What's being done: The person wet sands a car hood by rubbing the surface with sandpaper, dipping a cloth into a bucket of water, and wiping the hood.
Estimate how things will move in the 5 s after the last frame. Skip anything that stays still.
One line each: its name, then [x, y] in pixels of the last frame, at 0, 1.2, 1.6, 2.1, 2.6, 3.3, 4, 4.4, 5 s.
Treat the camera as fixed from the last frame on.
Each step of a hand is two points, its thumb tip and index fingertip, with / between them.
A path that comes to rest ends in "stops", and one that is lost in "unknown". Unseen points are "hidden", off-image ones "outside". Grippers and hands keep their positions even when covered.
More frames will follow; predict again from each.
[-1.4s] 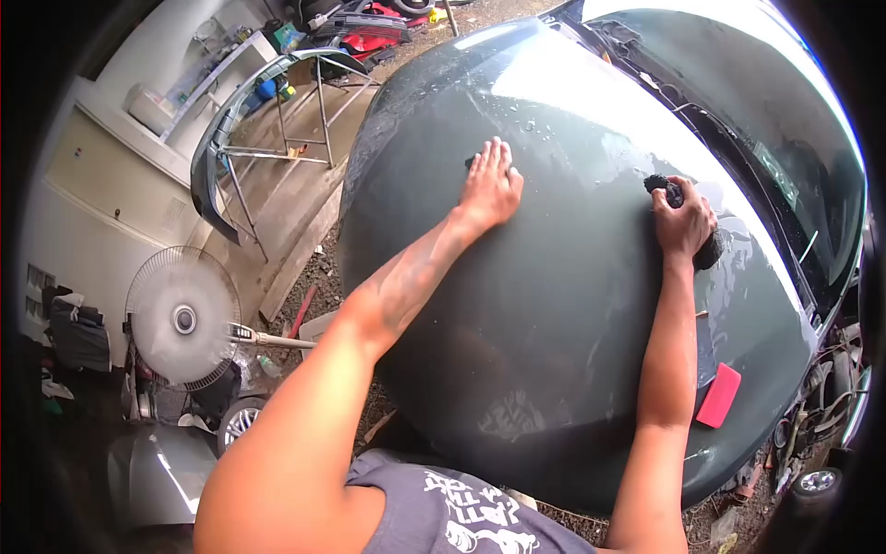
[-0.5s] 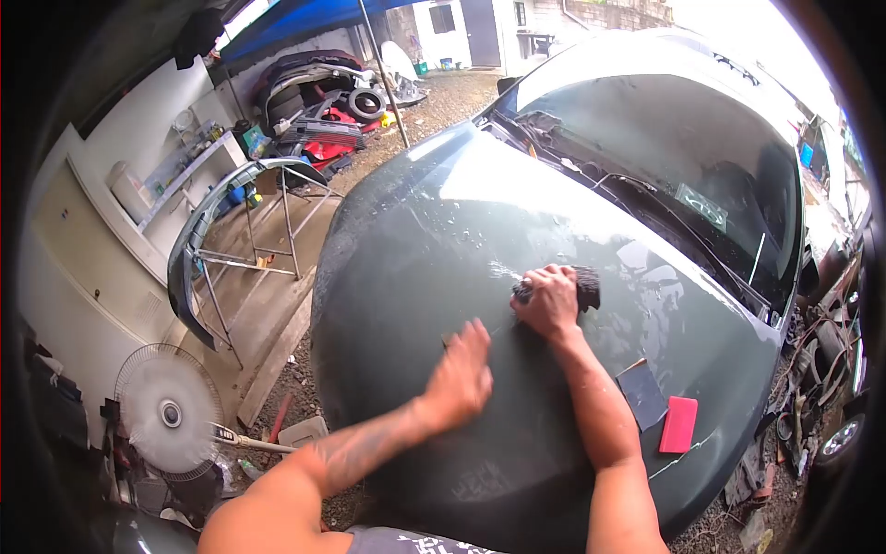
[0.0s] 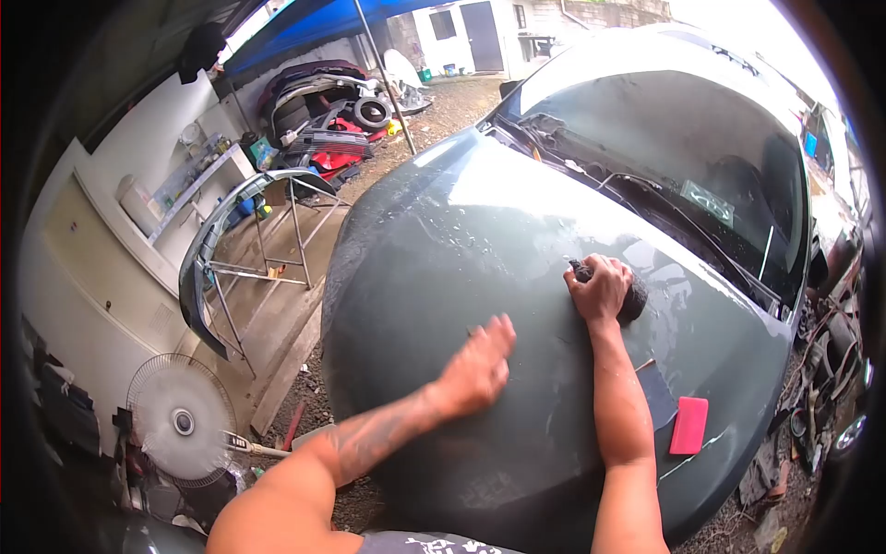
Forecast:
small folded sandpaper piece: [475, 334] [432, 293] [427, 286] [410, 304] [430, 351] [430, 286] [424, 272] [442, 264] [495, 313]
left hand: [501, 364]/[504, 327] [466, 302]/[457, 274] [460, 291]/[449, 266] [444, 313]/[432, 285] [467, 372]/[459, 336] [463, 292]/[453, 266] [452, 276]/[445, 254] [473, 274]/[467, 250] [514, 346]/[523, 310]

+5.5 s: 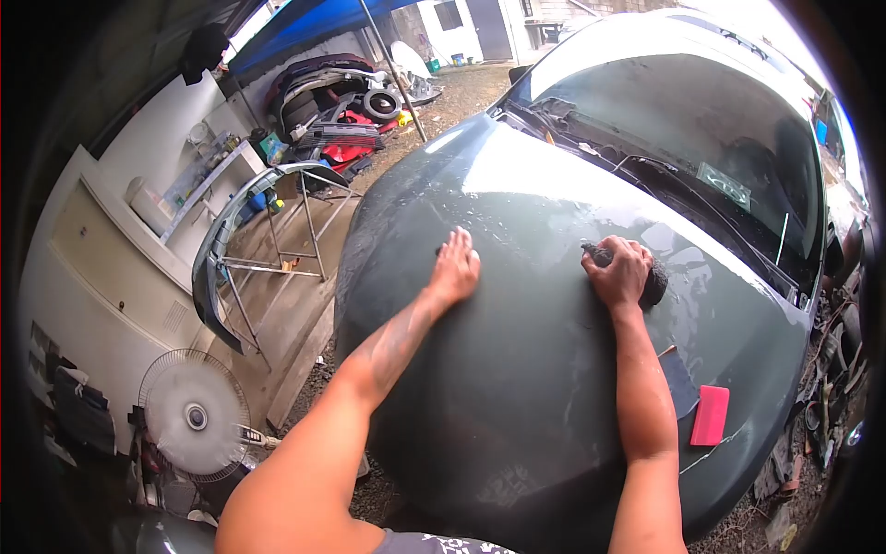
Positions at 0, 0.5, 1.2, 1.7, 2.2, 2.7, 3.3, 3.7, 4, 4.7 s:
small folded sandpaper piece: [442, 251] [452, 273] [444, 249] [478, 285] [482, 304] [457, 264] [476, 320] [468, 323] [431, 273] [427, 258]
left hand: [473, 256]/[463, 233] [484, 286]/[479, 257] [476, 263]/[470, 238] [511, 301]/[507, 268] [507, 323]/[510, 289] [489, 273]/[485, 242] [504, 347]/[508, 311] [498, 345]/[501, 307] [455, 279]/[450, 255] [453, 266]/[449, 242]
right hand: [589, 257]/[603, 250] [591, 254]/[605, 248] [591, 256]/[605, 250] [592, 254]/[605, 247] [591, 254]/[606, 247] [589, 256]/[603, 248] [590, 255]/[604, 248] [592, 258]/[605, 250] [581, 257]/[594, 242] [565, 263]/[579, 257]

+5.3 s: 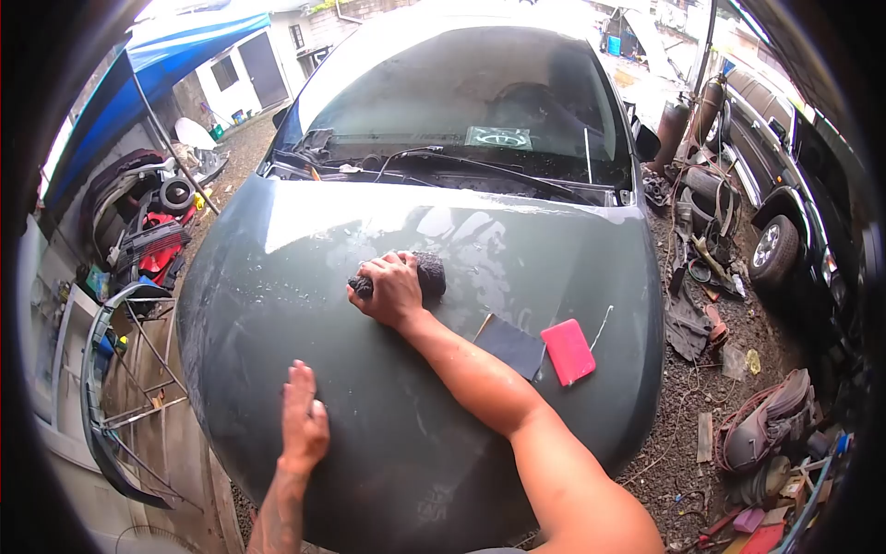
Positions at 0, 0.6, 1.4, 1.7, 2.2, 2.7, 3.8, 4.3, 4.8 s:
black cloth: [411, 277] [413, 278] [413, 276] [413, 276] [412, 277] [412, 276] [354, 321] [456, 324] [490, 328]
small folded sandpaper piece: [287, 391] [227, 354] [219, 341] [241, 351] [229, 333] [254, 340] [220, 386] [245, 378] [279, 404]
left hand: [315, 405]/[306, 368] [244, 342]/[232, 326] [236, 332]/[229, 317] [261, 350]/[252, 326] [245, 323]/[237, 306] [277, 336]/[265, 314] [236, 374]/[224, 358] [269, 370]/[253, 350] [311, 408]/[293, 376]

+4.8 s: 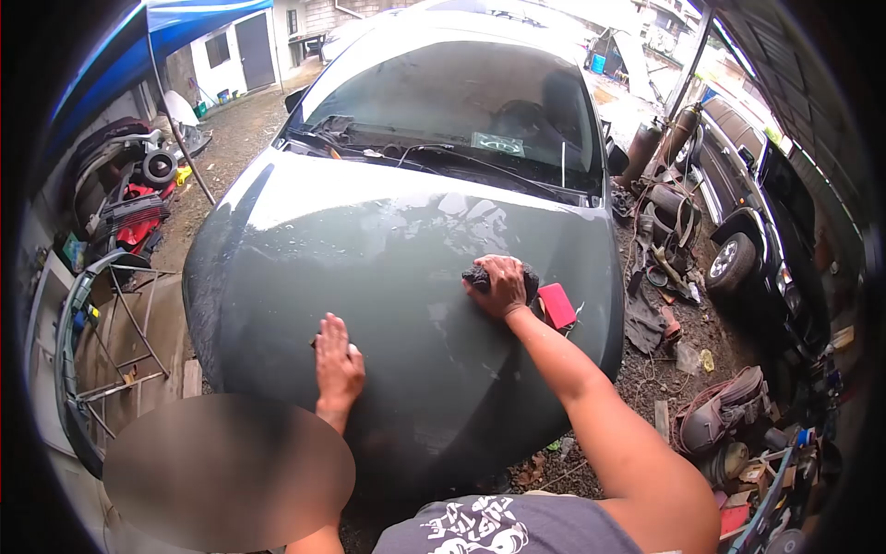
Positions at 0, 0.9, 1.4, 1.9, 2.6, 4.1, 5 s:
black cloth: [500, 281] [473, 286] [475, 286] [478, 287] hidden [486, 286] [486, 286]
small folded sandpaper piece: [316, 342] [253, 295] [271, 318] [295, 346] [257, 312] [257, 321] [256, 320]
left hand: [347, 345]/[331, 317] [279, 290]/[269, 275] unknown
right hand: [466, 285]/[478, 264] [479, 297]/[495, 256] unknown

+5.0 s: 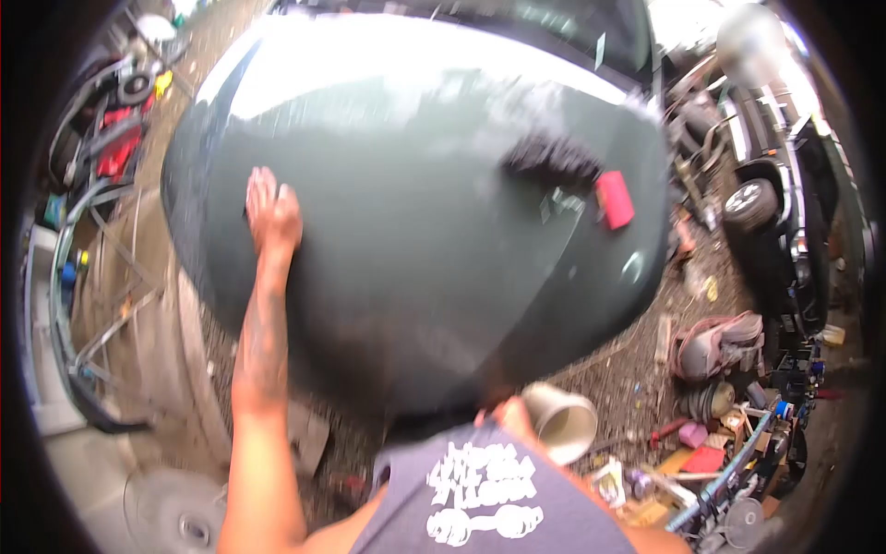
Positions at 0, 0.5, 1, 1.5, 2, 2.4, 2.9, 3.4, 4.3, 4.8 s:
black cloth: [551, 161] [551, 161] [544, 140] [538, 121] [312, 118] [367, 106] [362, 112] [367, 101] [358, 104] [357, 105]
small folded sandpaper piece: [249, 211] [257, 198] [272, 220] [240, 187] [231, 181] [216, 191] [327, 199] [252, 176] [238, 185] [260, 197]
left hand: [283, 189]/[264, 169] [293, 177]/[273, 159] [312, 222]/[295, 192] [273, 165]/[252, 153] [259, 160]/[241, 149] [243, 171]/[227, 162] [367, 204]/[349, 173] [283, 163]/[265, 146] [279, 173]/[269, 158] unknown
right hand: [496, 418]/[499, 426] [575, 209]/[585, 189] [550, 144]/[566, 119] [517, 127]/[535, 101] [296, 127]/[313, 106] [354, 122]/[375, 88] [346, 129]/[360, 100] [347, 113]/[367, 89] [346, 111]/[366, 80] unknown

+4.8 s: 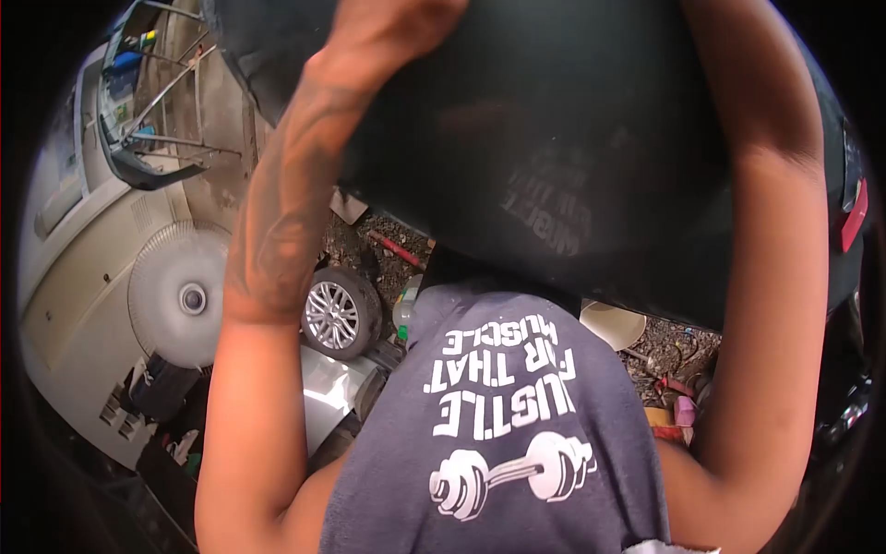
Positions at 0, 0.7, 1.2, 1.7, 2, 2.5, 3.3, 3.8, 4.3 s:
small folded sandpaper piece: outside outside outside outside hidden outside [297, 43] [232, 13] [270, 50]

